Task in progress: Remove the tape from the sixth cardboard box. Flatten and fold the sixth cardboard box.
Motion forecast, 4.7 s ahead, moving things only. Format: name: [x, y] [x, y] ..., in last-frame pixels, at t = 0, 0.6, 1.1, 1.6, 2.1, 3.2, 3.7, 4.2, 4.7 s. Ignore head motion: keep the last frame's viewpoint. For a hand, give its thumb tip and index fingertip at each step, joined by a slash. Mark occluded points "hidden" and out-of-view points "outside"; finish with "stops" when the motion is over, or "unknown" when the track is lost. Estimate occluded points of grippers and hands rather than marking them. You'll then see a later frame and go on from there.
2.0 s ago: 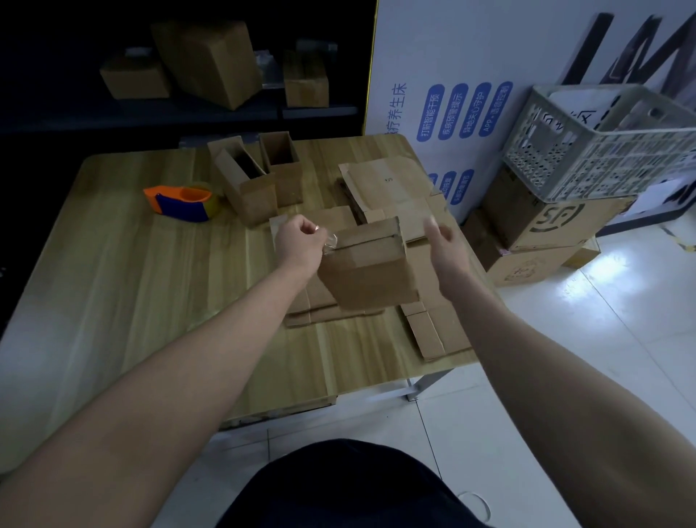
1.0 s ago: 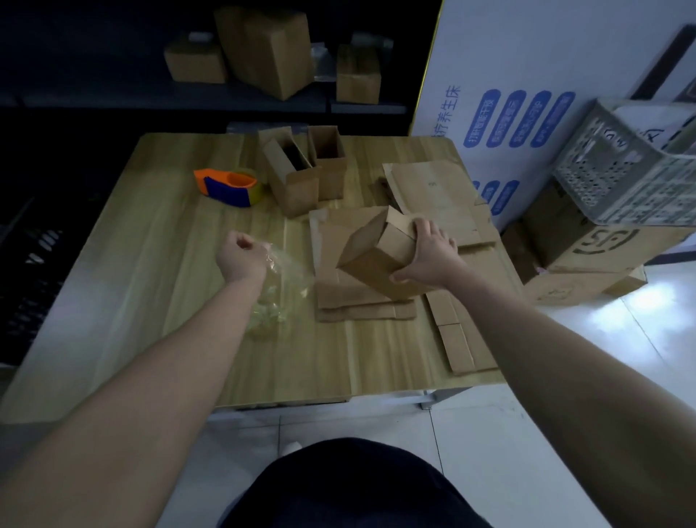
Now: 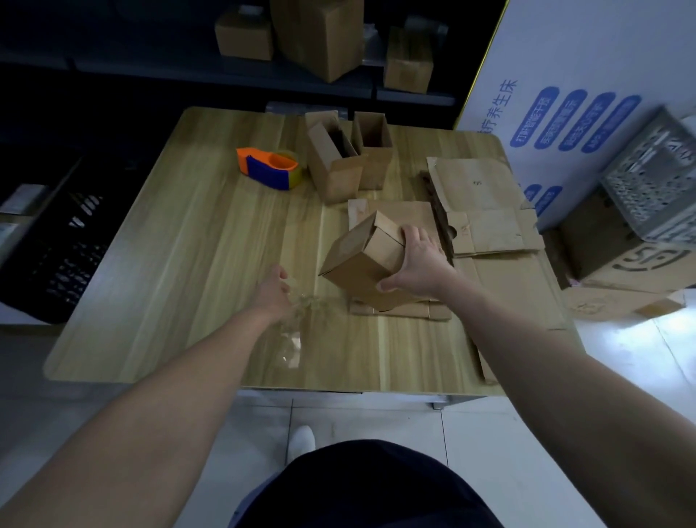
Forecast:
small brown cardboard box: [368, 261] [330, 277] [331, 274] [367, 248] [407, 273] [407, 278] [401, 272] [407, 263] [403, 251]
strip of clear tape: [293, 327] [285, 312] [279, 294] [288, 308] hidden hidden hidden hidden hidden
left hand: [285, 302]/[285, 278] [287, 313]/[283, 247] [275, 298]/[268, 271] [308, 236]/[306, 227] [388, 229]/[375, 244] [378, 232]/[359, 247] [399, 259]/[371, 242] [372, 230]/[383, 240] [365, 215]/[367, 214]
right hand: [376, 286]/[398, 226] [334, 302]/[344, 242] [339, 295]/[353, 237] [365, 247]/[404, 230] [410, 270]/[428, 265] [447, 240]/[443, 266] [417, 242]/[419, 242] [421, 237]/[439, 227] [416, 252]/[435, 231]

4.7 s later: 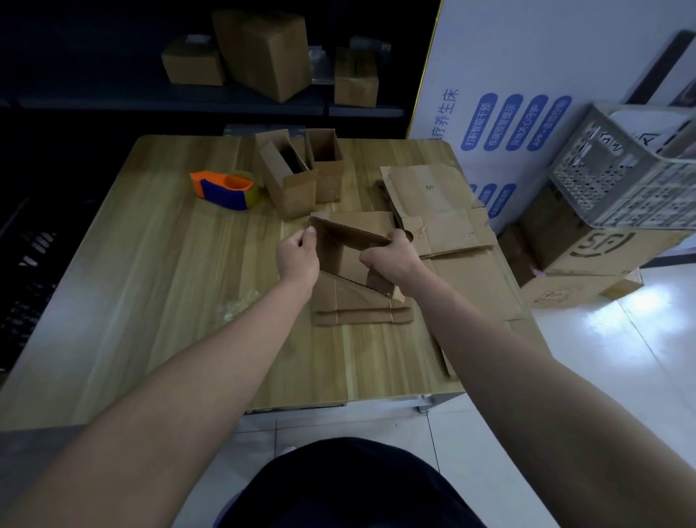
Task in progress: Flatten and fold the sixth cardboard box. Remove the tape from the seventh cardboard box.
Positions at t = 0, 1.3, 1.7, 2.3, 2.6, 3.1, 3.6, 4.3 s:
small brown cardboard box: [350, 259] [334, 310] [324, 312] [334, 301] [346, 317] [375, 351] stops
left hand: [310, 228]/[315, 227] [307, 291]/[292, 275] [292, 308]/[284, 298] [303, 290]/[295, 276] [315, 309]/[309, 302] [349, 340]/[349, 295] [346, 287]/[347, 268] [308, 162]/[315, 159]
right hand: [364, 259]/[384, 237] [358, 298]/[366, 302] [351, 301]/[358, 306] [359, 288]/[365, 298] [371, 297]/[370, 301] [386, 330]/[409, 305] [389, 288]/[398, 277] [340, 164]/[330, 155]

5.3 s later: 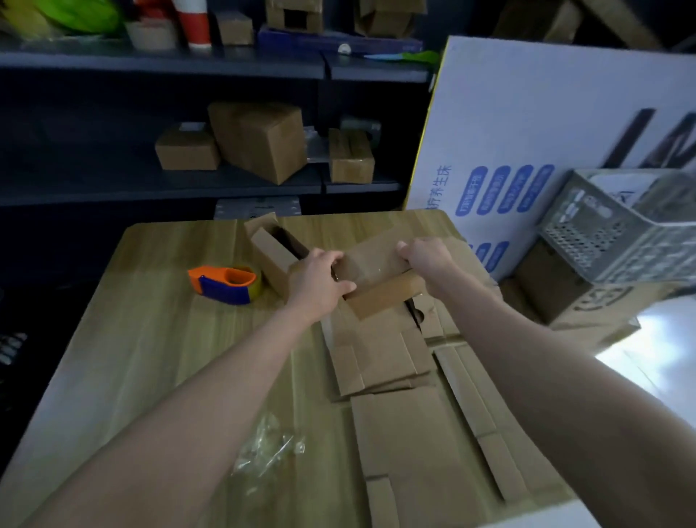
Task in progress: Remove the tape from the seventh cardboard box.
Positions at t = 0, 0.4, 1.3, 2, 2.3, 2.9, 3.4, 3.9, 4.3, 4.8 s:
small brown cardboard box: [378, 274] [392, 351] [431, 416] [439, 395] [435, 401] [429, 402] [432, 398] [426, 404] [393, 383] [358, 387]
strip of clear tape: hidden hidden hidden [422, 383] [431, 383] [394, 380] [413, 378] [374, 383] [268, 441] [271, 457]
left hand: [357, 282]/[343, 252] [365, 350]/[358, 322] [410, 394]/[409, 400] [402, 352]/[412, 352] [412, 347]/[419, 354] [369, 352]/[370, 353] [398, 371]/[405, 372] [349, 370]/[353, 370] [249, 407]/[261, 405] [268, 471]/[270, 435]
right hand: [412, 264]/[407, 247] [415, 323]/[419, 322] [457, 388]/[453, 392] [483, 384]/[477, 388] [451, 367]/[467, 328] [439, 435]/[436, 359] [443, 427]/[442, 356] [440, 425]/[445, 358] [414, 416]/[422, 353] [377, 416]/[387, 353]

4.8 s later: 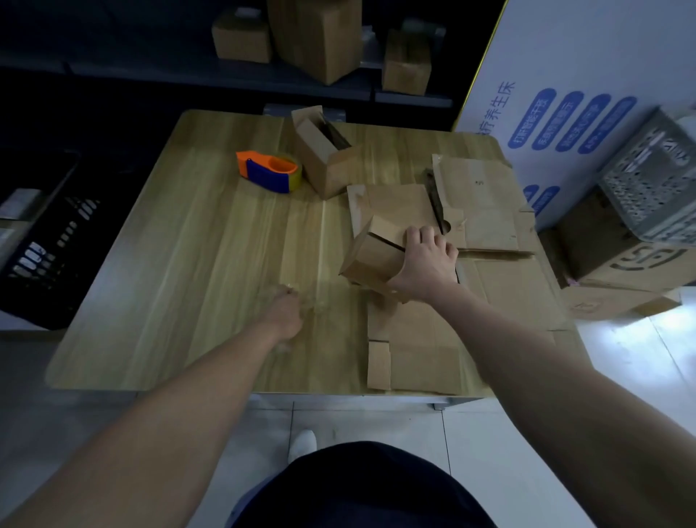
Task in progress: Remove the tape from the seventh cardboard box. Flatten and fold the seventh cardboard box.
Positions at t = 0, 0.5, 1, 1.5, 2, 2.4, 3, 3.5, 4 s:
small brown cardboard box: [378, 258] [367, 259] [376, 259] [411, 292] [423, 283] [433, 277] [422, 250] [415, 274] [394, 302]
left hand: [292, 316]/[296, 294] [292, 294]/[274, 268] [337, 230]/[335, 233] [397, 247]/[400, 254] [409, 256]/[406, 243] [411, 257]/[402, 249] [376, 220]/[376, 217] [398, 253]/[389, 241] [385, 293]/[352, 284]
right hand: [391, 280]/[410, 232] [381, 280]/[399, 231] [379, 281]/[410, 229] [412, 265]/[422, 263] [436, 233]/[434, 260] [434, 230]/[436, 257] [442, 254]/[458, 252] [419, 293]/[400, 283] [407, 291]/[428, 282]

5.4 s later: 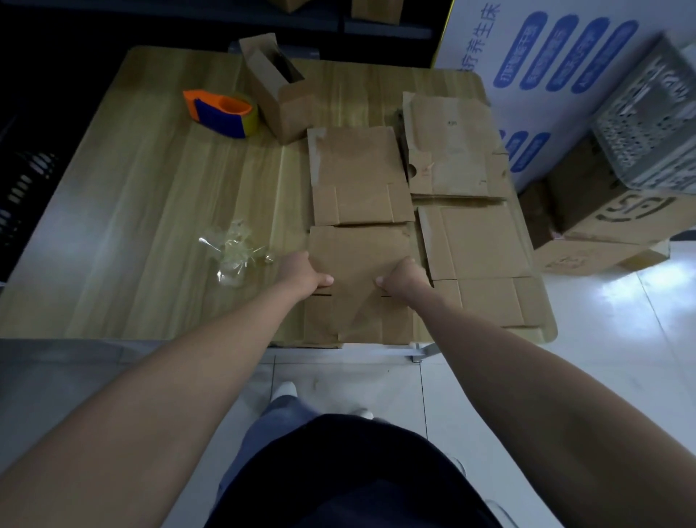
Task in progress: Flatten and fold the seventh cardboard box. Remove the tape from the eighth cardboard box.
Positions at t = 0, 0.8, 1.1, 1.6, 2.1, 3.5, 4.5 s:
small brown cardboard box: [357, 283] [373, 281] [388, 298] stops
brown cardboard box with flaps: [277, 90] [277, 90] [277, 90] [273, 82] [287, 78] [379, 217] [379, 223]
left hand: [332, 277]/[305, 257] [352, 285]/[328, 261] [345, 238]/[328, 229] [259, 102]/[258, 95] [245, 87]/[246, 77] [371, 209]/[367, 165] [349, 189]/[346, 186]
right hand: [377, 279]/[406, 270] [409, 280]/[410, 277] [394, 217]/[391, 214] [292, 88]/[285, 61] [292, 57]/[287, 63] [382, 229]/[388, 164] [384, 235]/[389, 172]

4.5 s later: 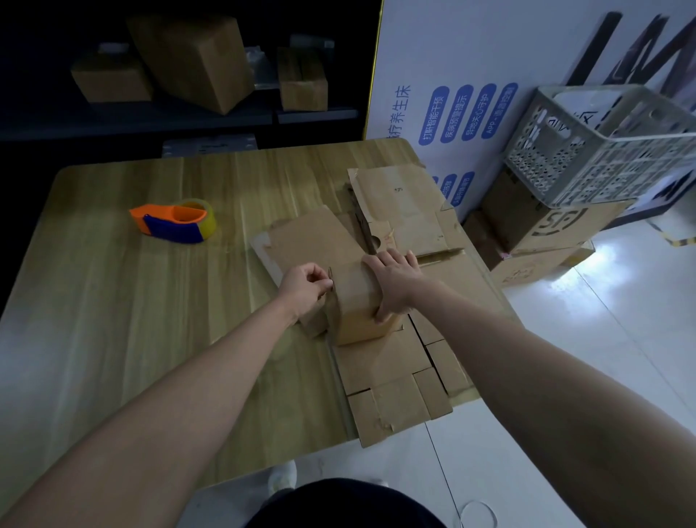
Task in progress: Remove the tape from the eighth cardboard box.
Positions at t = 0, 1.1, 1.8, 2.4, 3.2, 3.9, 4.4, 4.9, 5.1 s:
brown cardboard box with flaps: [360, 302] [361, 305] [359, 305] [360, 307] [361, 307] [369, 269] [378, 280] [389, 285] [387, 274]
strip of clear tape: hidden hidden hidden hidden [348, 285] [328, 264] [357, 263] [356, 267] [344, 251]
left hand: [328, 284]/[327, 284] [339, 289]/[326, 293] [331, 279]/[325, 286] [333, 281]/[333, 286] [342, 284]/[341, 289] [321, 254]/[312, 247] [333, 265]/[338, 262] [338, 267]/[344, 268] [316, 257]/[320, 255]
right hand: [373, 321]/[361, 257] [377, 327]/[362, 261] [374, 328]/[361, 264] [375, 329]/[360, 264] [374, 326]/[361, 262] [402, 300]/[405, 232] [398, 308]/[420, 227] [396, 306]/[387, 242] [396, 296]/[390, 232]

